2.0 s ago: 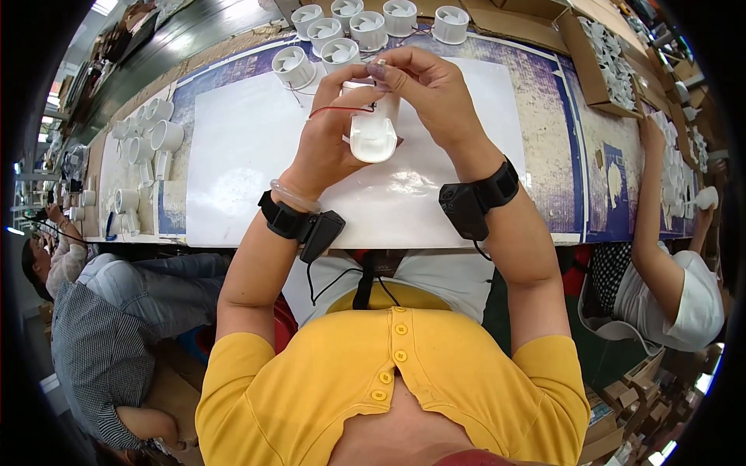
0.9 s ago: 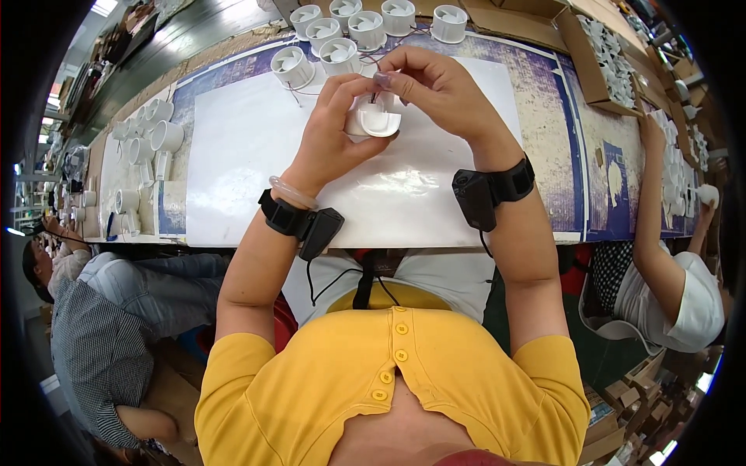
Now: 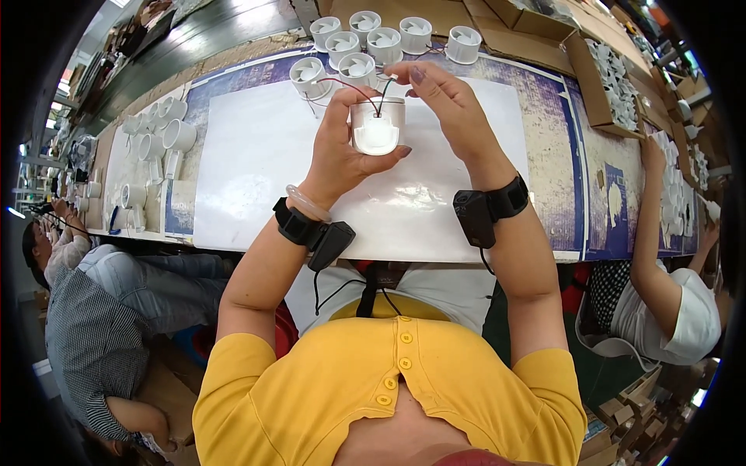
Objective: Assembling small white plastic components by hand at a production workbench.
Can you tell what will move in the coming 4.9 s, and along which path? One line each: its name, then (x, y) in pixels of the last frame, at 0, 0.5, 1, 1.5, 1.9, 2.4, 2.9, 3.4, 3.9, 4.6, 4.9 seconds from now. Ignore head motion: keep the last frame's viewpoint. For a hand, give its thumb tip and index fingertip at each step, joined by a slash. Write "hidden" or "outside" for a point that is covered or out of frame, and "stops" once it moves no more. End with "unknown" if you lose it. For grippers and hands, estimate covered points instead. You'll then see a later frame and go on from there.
white plastic fan housing with handle and wires: (377, 125) (384, 129) (387, 130) (384, 128) (388, 129) (385, 136) (389, 135) (388, 132) (358, 119) (400, 113) (403, 113)
left hand: (408, 153)/(374, 98) (405, 148)/(377, 98) (403, 147)/(378, 97) (411, 155)/(384, 100) (412, 155)/(388, 97) (415, 158)/(360, 75) (414, 152)/(350, 79) (411, 149)/(354, 75) (389, 124)/(350, 87) (375, 112)/(385, 85) (379, 109)/(391, 84)
right hand: (407, 79)/(392, 68) (385, 98)/(376, 93) (393, 101)/(395, 95) (393, 101)/(388, 97) (402, 87)/(387, 89) (385, 94)/(365, 101) (380, 96)/(364, 99) (383, 92)/(366, 97) (386, 91)/(368, 81) (424, 75)/(398, 76) (430, 75)/(406, 79)

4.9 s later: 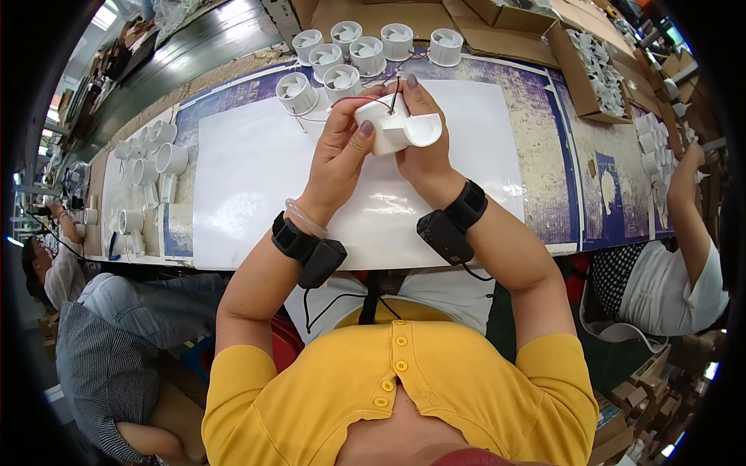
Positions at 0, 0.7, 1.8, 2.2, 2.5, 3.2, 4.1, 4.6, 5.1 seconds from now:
white plastic fan housing with handle and wires: (392, 125) (397, 123) (406, 113) (408, 105) (406, 115) (417, 70) (366, 119) (364, 120) (353, 124)
left hand: (368, 122)/(377, 97) (366, 105)/(380, 93) (418, 142)/(370, 83) (408, 134)/(377, 83) (407, 138)/(383, 94) (397, 120)/(344, 70) (377, 116)/(355, 87) (353, 111)/(350, 82) (391, 113)/(336, 83)
right hand: (414, 84)/(391, 90) (419, 83)/(393, 88) (443, 83)/(408, 79) (469, 68)/(412, 66) (456, 76)/(406, 77) (429, 61)/(429, 41) (410, 84)/(383, 85) (398, 87)/(380, 92) (405, 99)/(378, 89)

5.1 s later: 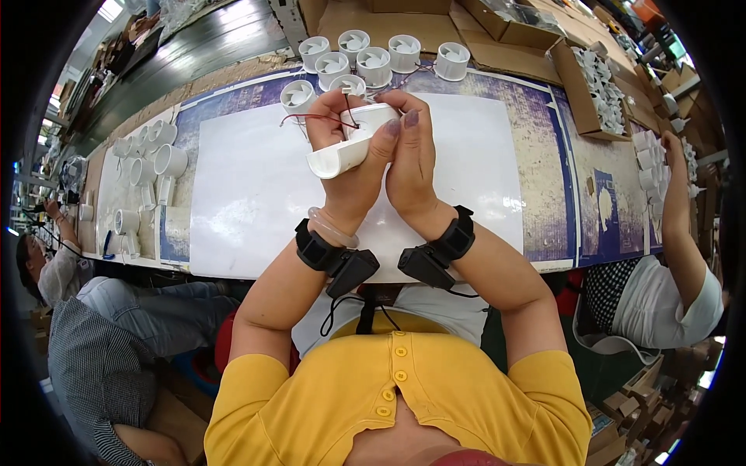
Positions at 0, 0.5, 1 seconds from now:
white plastic fan housing with handle and wires: (359, 136) (398, 121) (414, 124)
left hand: (399, 127)/(344, 94) (434, 153)/(366, 92) (438, 162)/(389, 94)
right hand: (413, 114)/(385, 102) (438, 92)/(406, 93) (450, 90)/(413, 83)

